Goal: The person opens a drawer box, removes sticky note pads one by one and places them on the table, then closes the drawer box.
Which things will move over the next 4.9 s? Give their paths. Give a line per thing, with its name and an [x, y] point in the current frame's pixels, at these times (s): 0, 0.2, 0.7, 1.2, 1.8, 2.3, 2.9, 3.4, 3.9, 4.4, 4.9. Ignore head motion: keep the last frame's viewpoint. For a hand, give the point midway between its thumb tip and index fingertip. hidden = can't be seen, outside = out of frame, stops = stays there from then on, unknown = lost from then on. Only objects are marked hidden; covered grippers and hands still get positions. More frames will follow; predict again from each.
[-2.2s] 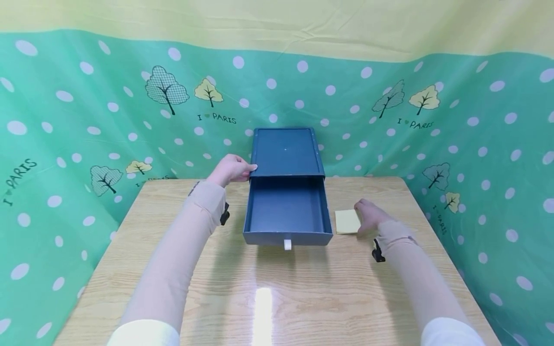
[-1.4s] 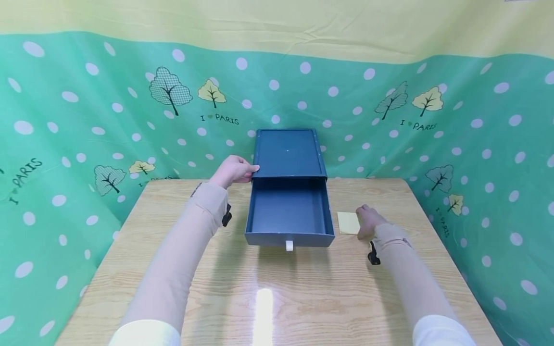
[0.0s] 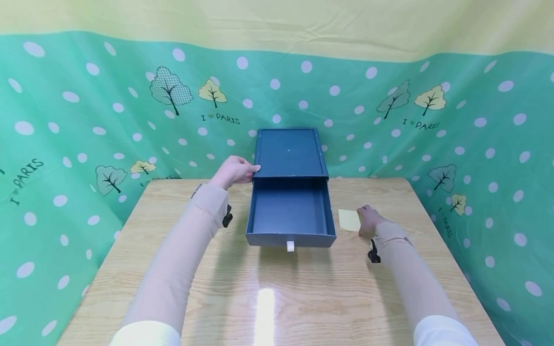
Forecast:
right hand: [359, 223] [360, 223] [360, 215] [353, 209] [346, 204] [341, 195] [331, 186] [320, 191] [300, 214] [289, 235] [282, 252]

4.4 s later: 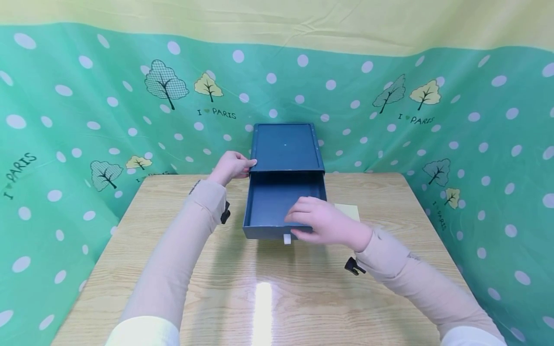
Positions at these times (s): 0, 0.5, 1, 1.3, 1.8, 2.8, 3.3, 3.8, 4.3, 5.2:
blue drawer with white pull tab: [285, 208] [285, 208] [286, 207] [287, 208] [287, 207] [287, 206] [287, 203] [286, 200] [285, 197] [285, 193]
right hand: [285, 229] [279, 245] [278, 247] [282, 242] [285, 240] [285, 236] [285, 230] [286, 223] [286, 214] [286, 205]

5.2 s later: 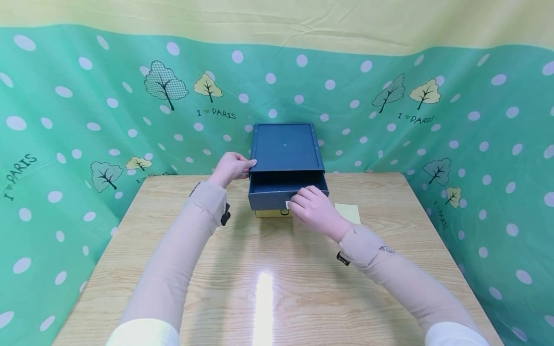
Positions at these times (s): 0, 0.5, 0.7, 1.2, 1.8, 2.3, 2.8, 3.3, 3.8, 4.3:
blue drawer with white pull tab: [285, 193] [284, 191] [285, 191] [285, 190] [284, 188] [284, 187] [284, 184] stops
right hand: [286, 205] [286, 202] [285, 201] [286, 197] [285, 193] [284, 189] stops

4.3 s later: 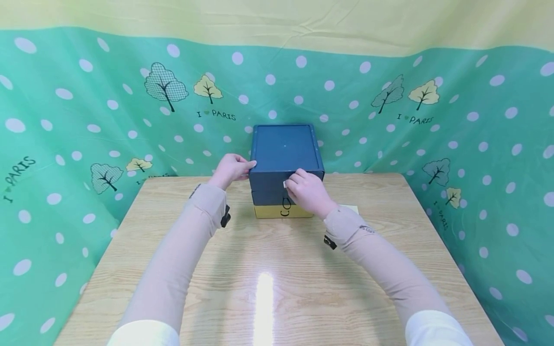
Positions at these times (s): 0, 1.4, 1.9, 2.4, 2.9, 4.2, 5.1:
right hand: [284, 186] [285, 188] [287, 198] [286, 208] stops

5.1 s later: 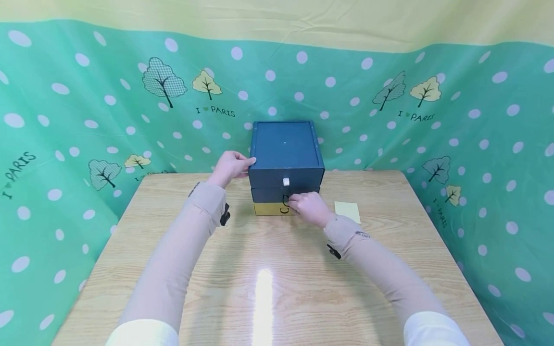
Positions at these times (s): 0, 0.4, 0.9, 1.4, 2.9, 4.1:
right hand: [286, 207] [286, 208] [287, 209] [287, 210] [289, 216] [291, 221]

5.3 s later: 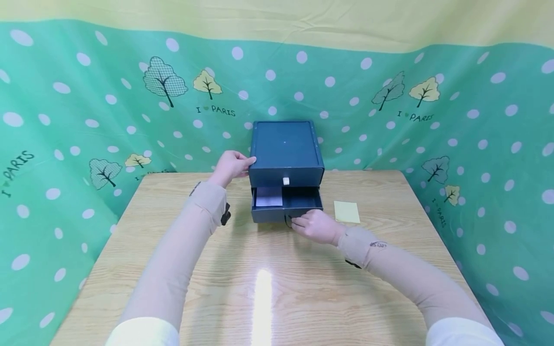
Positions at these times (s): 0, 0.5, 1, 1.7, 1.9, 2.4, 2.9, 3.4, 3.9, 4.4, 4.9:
blue drawer with black loop handle: [287, 206] [287, 208] [288, 209] [288, 211] [288, 212] [289, 213] stops
right hand: [292, 225] [293, 231] [293, 233] [293, 236] [293, 238] [294, 241] [294, 242] [295, 244] [295, 247] stops

